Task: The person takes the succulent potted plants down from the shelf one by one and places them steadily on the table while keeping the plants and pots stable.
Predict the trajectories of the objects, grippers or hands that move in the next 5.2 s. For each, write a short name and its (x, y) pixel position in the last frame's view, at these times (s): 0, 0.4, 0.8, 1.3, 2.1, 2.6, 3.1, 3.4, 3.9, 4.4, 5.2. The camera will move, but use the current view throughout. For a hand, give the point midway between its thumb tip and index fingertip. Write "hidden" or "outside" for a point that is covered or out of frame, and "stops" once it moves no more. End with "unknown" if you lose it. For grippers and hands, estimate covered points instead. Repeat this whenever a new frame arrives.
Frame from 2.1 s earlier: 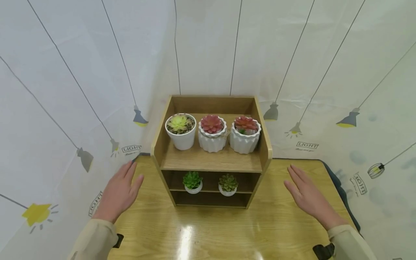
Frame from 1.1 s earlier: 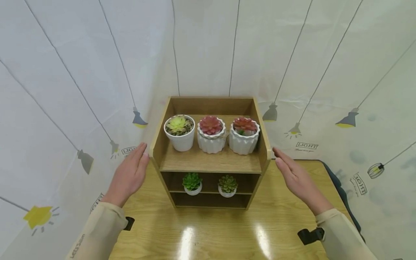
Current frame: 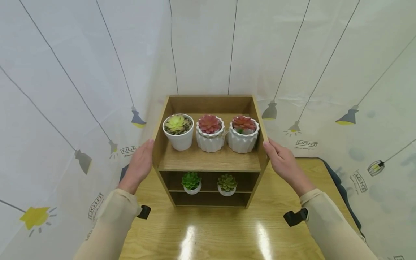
left hand: (155, 138) (156, 139) (158, 147) (156, 148) (158, 140) (158, 140) (159, 141) (160, 142) (158, 148) stops

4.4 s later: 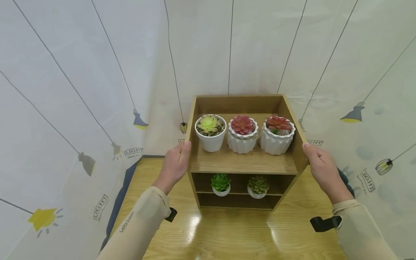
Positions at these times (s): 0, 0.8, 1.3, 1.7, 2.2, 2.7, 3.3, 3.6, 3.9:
right hand: (300, 143) (299, 142) (299, 142) (299, 144) (298, 144) (297, 133) (276, 127) (274, 125) (273, 127)

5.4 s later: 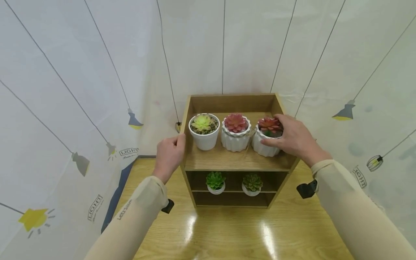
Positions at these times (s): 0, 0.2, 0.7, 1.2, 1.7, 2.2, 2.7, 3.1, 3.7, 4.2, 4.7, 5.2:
red succulent in white ribbed pot: (268, 136) (269, 138) (271, 143) (277, 150) (283, 160) (291, 171) (296, 183) (296, 190) (292, 200) (286, 205) (282, 208) (277, 213)
right hand: (264, 129) (265, 131) (267, 135) (275, 143) (280, 153) (288, 165) (293, 177) (292, 183) (290, 193) (284, 197) (280, 201) (274, 205)

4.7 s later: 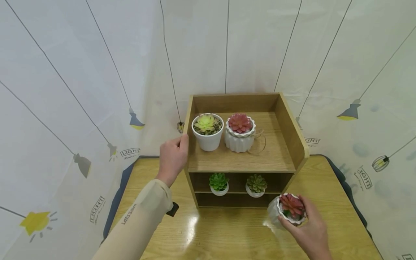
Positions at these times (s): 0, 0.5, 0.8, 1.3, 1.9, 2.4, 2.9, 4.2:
red succulent in white ribbed pot: (287, 210) (281, 215) (279, 216) (275, 216) (271, 218) stops
right hand: (285, 202) (278, 206) (276, 206) (273, 207) (269, 209) (267, 211) (268, 211) (273, 193)

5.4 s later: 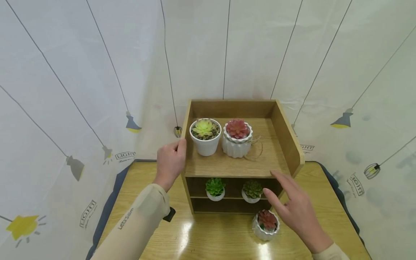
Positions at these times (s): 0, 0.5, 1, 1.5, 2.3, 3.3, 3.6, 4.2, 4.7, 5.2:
right hand: (265, 178) (261, 170) (259, 164) (259, 160) (254, 148) (244, 136) (241, 132) stops

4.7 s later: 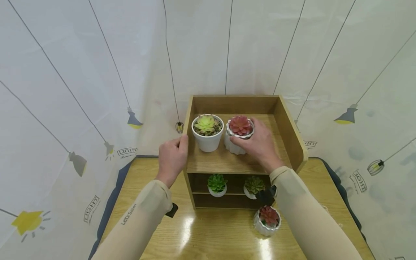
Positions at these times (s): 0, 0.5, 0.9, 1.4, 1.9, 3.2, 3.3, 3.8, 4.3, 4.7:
pink-red succulent in white ribbed pot with twine: (240, 134) (242, 136) (242, 138) (247, 143) (257, 152) (275, 176) (276, 177) (277, 184) (272, 192) (266, 198)
right hand: (238, 129) (241, 130) (241, 131) (245, 137) (256, 145) (273, 169) (273, 171) (275, 178) (270, 185) (264, 191)

